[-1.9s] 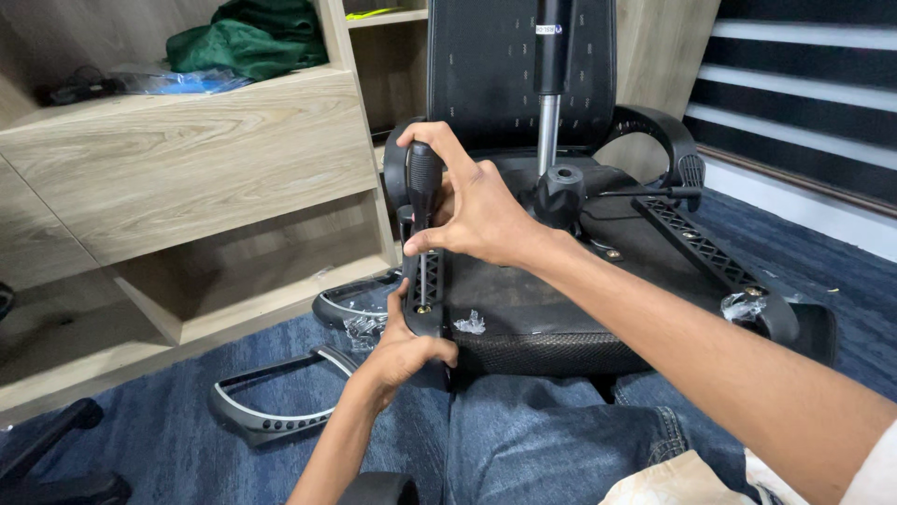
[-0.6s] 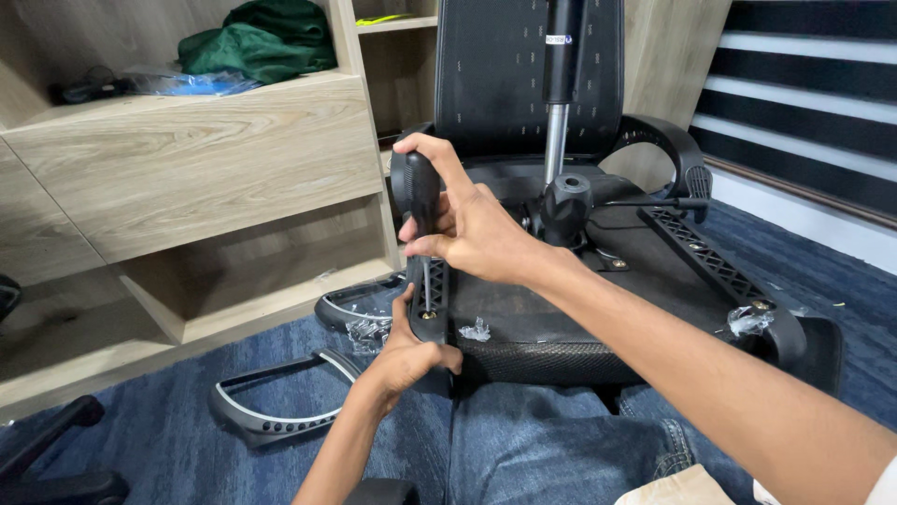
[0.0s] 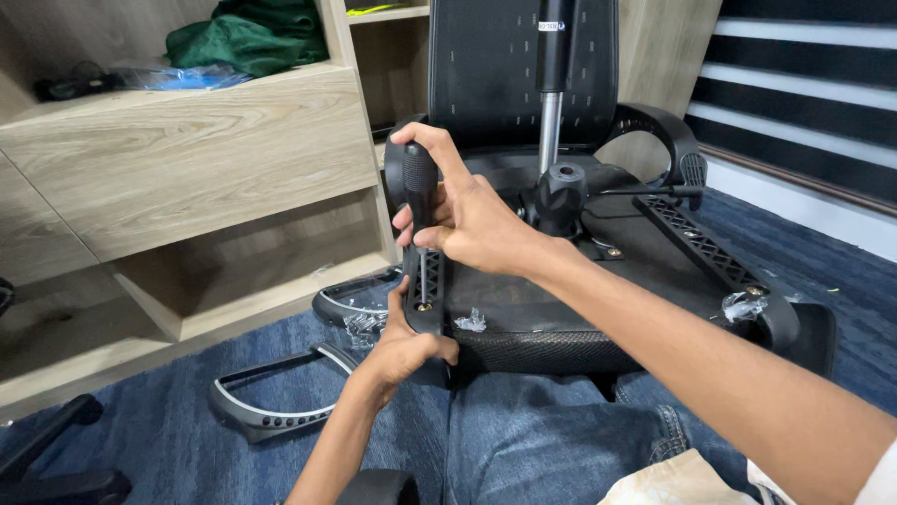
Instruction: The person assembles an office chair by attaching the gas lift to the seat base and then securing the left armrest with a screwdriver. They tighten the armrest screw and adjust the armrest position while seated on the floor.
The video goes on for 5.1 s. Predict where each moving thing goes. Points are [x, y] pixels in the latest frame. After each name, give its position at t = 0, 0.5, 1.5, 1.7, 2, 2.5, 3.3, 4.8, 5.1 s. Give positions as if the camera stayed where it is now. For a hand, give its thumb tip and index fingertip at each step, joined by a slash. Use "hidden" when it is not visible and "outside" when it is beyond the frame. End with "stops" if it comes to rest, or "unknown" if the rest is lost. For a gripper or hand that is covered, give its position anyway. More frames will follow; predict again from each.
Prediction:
right hand: [415, 241]/[398, 141] [417, 236]/[385, 143] [420, 215]/[400, 135] [426, 235]/[394, 142] [413, 241]/[398, 148] [419, 232]/[390, 140] [414, 230]/[393, 135] [407, 212]/[406, 139] [401, 231]/[387, 143]

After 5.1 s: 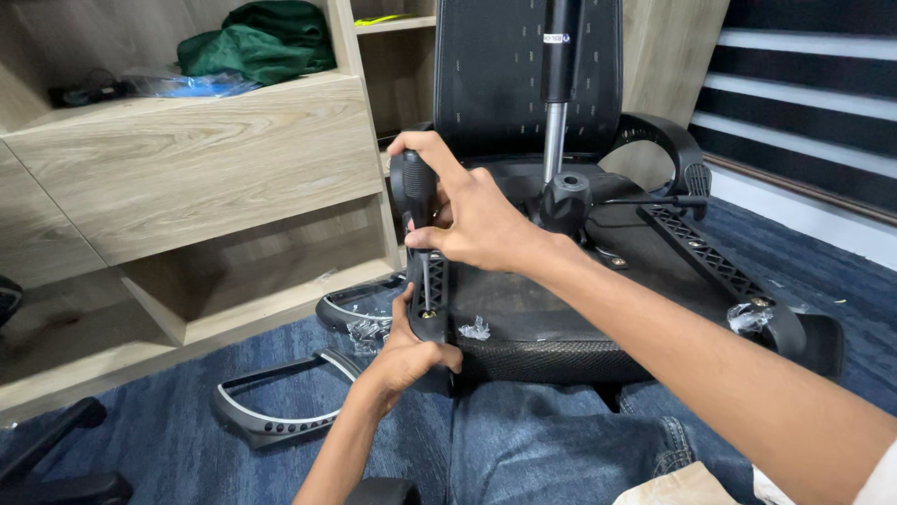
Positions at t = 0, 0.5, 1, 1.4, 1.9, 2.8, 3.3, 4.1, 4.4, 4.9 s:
right hand: [408, 239]/[396, 152] [420, 236]/[405, 150] [412, 236]/[409, 137] [416, 227]/[417, 145] [413, 240]/[403, 151] [421, 235]/[402, 142] [418, 229]/[424, 147] [412, 235]/[396, 153] [408, 237]/[407, 140] [414, 235]/[406, 150]

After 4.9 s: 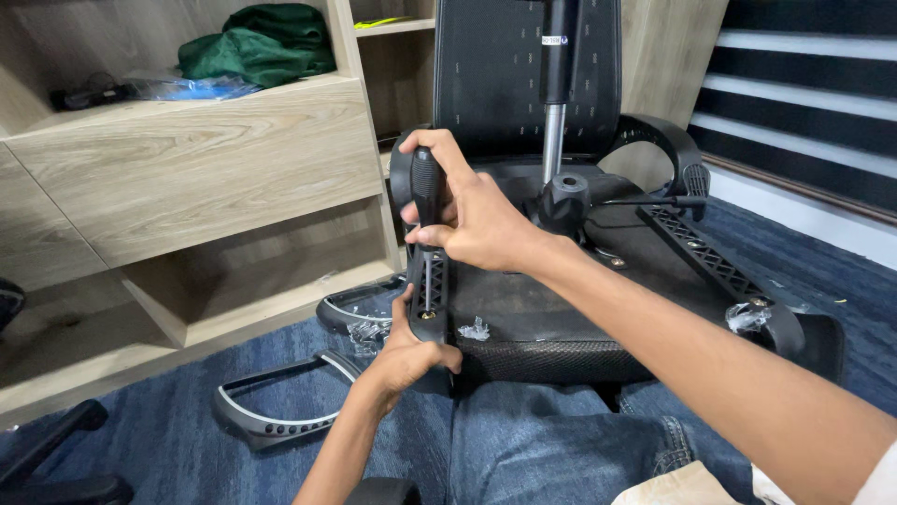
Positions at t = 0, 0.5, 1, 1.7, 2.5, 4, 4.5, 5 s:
left hand: [454, 363]/[404, 290] [463, 363]/[414, 287] [454, 363]/[402, 290] [453, 362]/[403, 292] [458, 361]/[401, 293] [456, 363]/[402, 291] [431, 230]/[424, 214] [434, 225]/[446, 223]
right hand: [416, 238]/[408, 153] [417, 226]/[414, 135] [418, 226]/[415, 142] [414, 225]/[410, 143] [406, 248]/[395, 157] [402, 228]/[409, 158] [411, 149]/[389, 143] [399, 164]/[397, 162]

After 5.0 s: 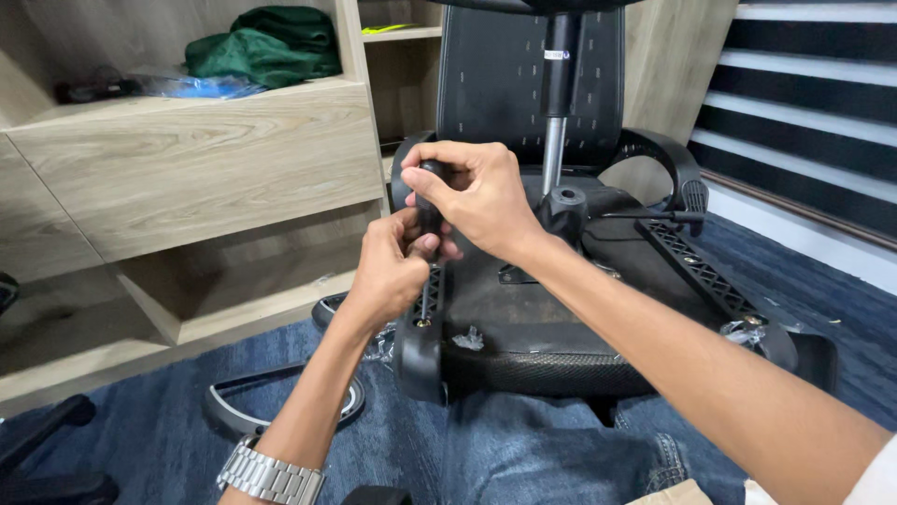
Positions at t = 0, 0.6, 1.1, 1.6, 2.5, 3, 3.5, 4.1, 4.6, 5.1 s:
black-handled screwdriver: [429, 222] [427, 218] [438, 213] [427, 216] [436, 218] [433, 214] [437, 214] [445, 217] [452, 225] [451, 227]
left hand: [437, 235]/[450, 234] [433, 222]/[453, 224] [453, 229]/[444, 209] [422, 244]/[440, 219] [443, 237]/[459, 237] [464, 299]/[415, 255] [469, 336]/[407, 275] [474, 322]/[424, 274] stops
right hand: [407, 175]/[404, 172] [423, 162]/[400, 153] [420, 165]/[428, 149] [415, 179]/[412, 148] [414, 172]/[403, 157] [419, 226]/[413, 152] [434, 253]/[422, 139] [436, 247]/[437, 144] [438, 249]/[450, 153] [431, 250]/[445, 156]

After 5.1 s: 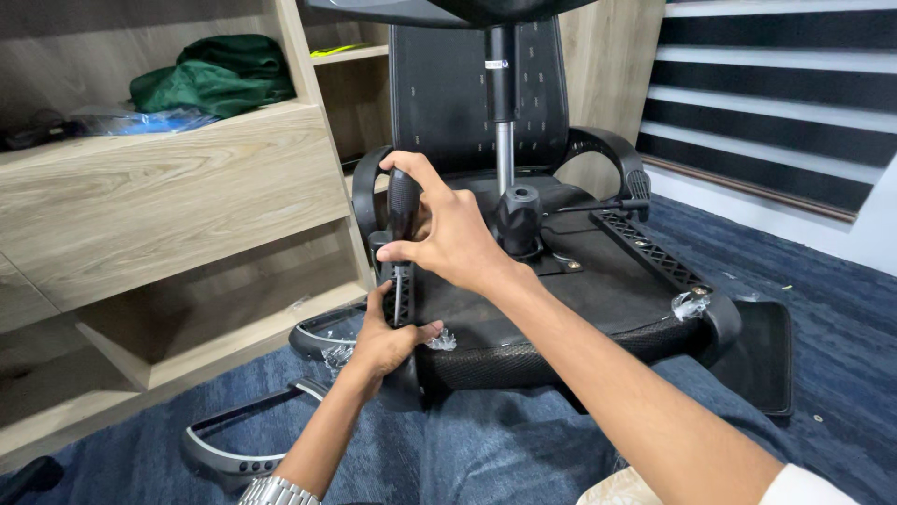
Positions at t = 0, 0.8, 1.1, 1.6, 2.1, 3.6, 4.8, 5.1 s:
black-handled screwdriver: [401, 231] [403, 232] [407, 230] [408, 226] [398, 229] [400, 231] [383, 230] [396, 226]
left hand: [440, 327]/[388, 286] [441, 327]/[396, 294] [443, 339]/[376, 296] [436, 347]/[375, 294] [436, 346]/[377, 293] [436, 346]/[373, 296] stops
right hand: [385, 256]/[386, 163] [392, 253]/[389, 162] [403, 252]/[397, 162] [397, 246]/[397, 161] [395, 245]/[373, 166] [389, 260]/[384, 160] [368, 247]/[373, 163] [374, 240]/[395, 145]

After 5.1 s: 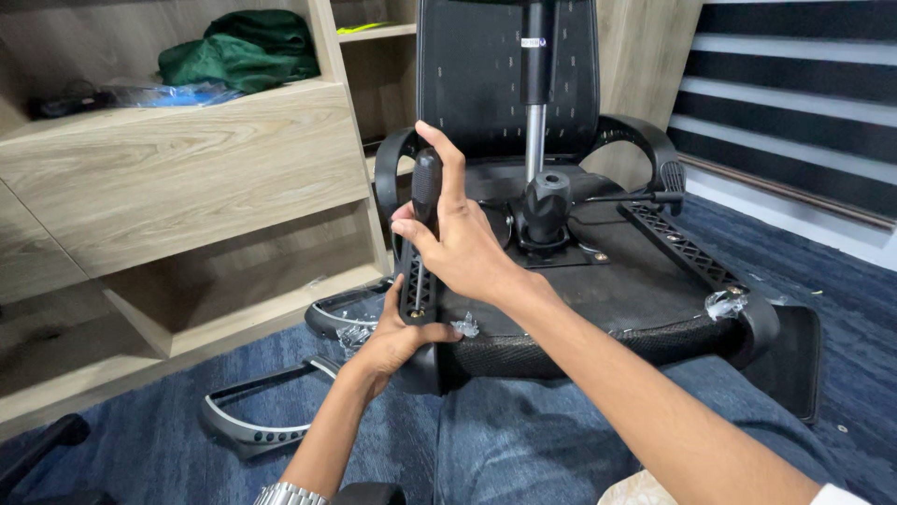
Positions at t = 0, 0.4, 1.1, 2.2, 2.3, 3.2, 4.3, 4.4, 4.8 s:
black-handled screwdriver: [423, 212] [412, 215] [415, 214] [433, 215] [439, 206] [434, 211] [438, 220] stops
left hand: [457, 338]/[390, 284] [458, 337]/[392, 282] [454, 337]/[391, 280] [445, 332]/[394, 280] [438, 333]/[387, 281] [447, 331]/[395, 280] [431, 311]/[420, 303] stops
right hand: [400, 225]/[428, 127] [411, 240]/[399, 145] [406, 244]/[409, 143] [421, 243]/[437, 148] [427, 238]/[446, 143] [417, 242]/[440, 143] [425, 247]/[443, 151] stops

